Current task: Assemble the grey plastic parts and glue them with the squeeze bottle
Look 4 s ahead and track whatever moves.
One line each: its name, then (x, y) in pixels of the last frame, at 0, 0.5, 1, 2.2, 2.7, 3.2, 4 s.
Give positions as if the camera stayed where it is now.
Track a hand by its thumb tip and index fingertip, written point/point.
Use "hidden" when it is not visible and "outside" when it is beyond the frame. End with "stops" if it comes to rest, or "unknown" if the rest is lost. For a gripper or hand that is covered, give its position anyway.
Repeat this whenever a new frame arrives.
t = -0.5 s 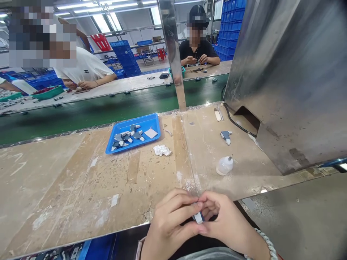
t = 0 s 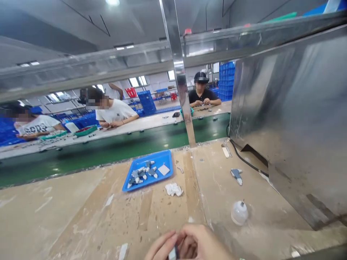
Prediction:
grey and white plastic part: (173, 253) (174, 243) (175, 235) (157, 168) (163, 169) stops
grey and white plastic part with magenta side: (236, 175) (236, 175) (236, 175) (236, 175) (238, 172) outside outside
crumpled white tissue: (173, 190) (171, 190) (178, 242) (190, 225) stops
right hand: outside/(176, 251) (178, 193)/(172, 192) (182, 241)/(177, 249) unknown

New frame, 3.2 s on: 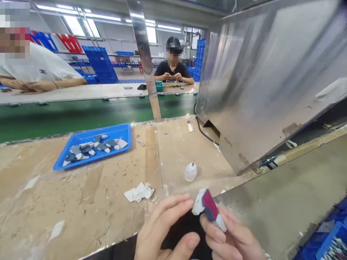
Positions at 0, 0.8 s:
grey and white plastic part with magenta side: (209, 207) (192, 242)
left hand: (192, 231)/(191, 207) (187, 252)/(187, 224)
right hand: (224, 213)/(214, 221) (192, 225)/(180, 249)

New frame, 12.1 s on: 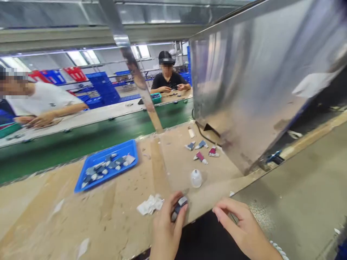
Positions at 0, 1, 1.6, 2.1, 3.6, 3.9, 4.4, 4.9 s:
grey and white plastic part with magenta side: (179, 207) (181, 194) (183, 198) (184, 199) (187, 207) (189, 204) (189, 202) (188, 201)
translucent glue squeeze bottle: (196, 178) hidden (221, 172) (212, 191) (217, 187) (218, 188) (218, 186) (216, 188)
left hand: (182, 207)/(179, 195) (177, 203)/(181, 199) (177, 210)/(184, 205) (179, 210)/(185, 204) (183, 221)/(189, 218) (187, 211)/(191, 205) (186, 208)/(190, 208) (185, 204)/(188, 209)

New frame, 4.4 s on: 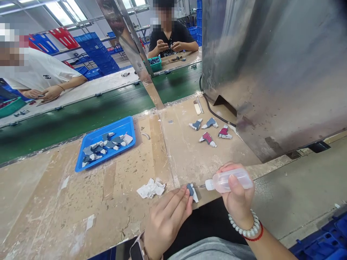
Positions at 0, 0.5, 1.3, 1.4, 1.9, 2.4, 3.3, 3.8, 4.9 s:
grey and white plastic part with magenta side: (191, 191) (191, 190) (190, 189) (190, 189) (189, 189) (184, 190) outside outside outside
translucent glue squeeze bottle: (230, 181) (227, 185) (223, 188) (223, 188) (234, 179) (219, 160) (211, 162) stops
left hand: (188, 198)/(193, 199) (186, 194)/(190, 199) (185, 193)/(189, 197) (185, 193)/(189, 197) (185, 194)/(189, 200) (182, 198)/(184, 187) outside outside outside
right hand: (226, 175)/(223, 175) (217, 182)/(219, 180) (210, 189)/(214, 184) (211, 188)/(214, 183) (230, 177)/(233, 171) (214, 165)/(229, 145) outside outside outside

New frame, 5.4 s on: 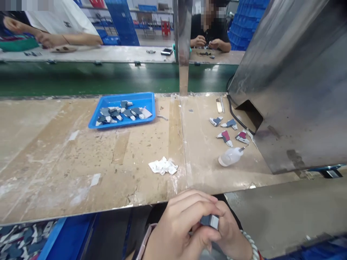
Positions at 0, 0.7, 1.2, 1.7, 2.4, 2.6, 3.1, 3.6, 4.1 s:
grey and white plastic part with magenta side: (209, 221) (196, 167) (196, 171) (197, 174) (199, 176) stops
left hand: (228, 243)/(225, 218) (203, 170)/(204, 164) (207, 176)/(207, 166) (210, 181)/(210, 169) (211, 183)/(210, 171) (212, 183)/(211, 171) (212, 186)/(211, 172) stops

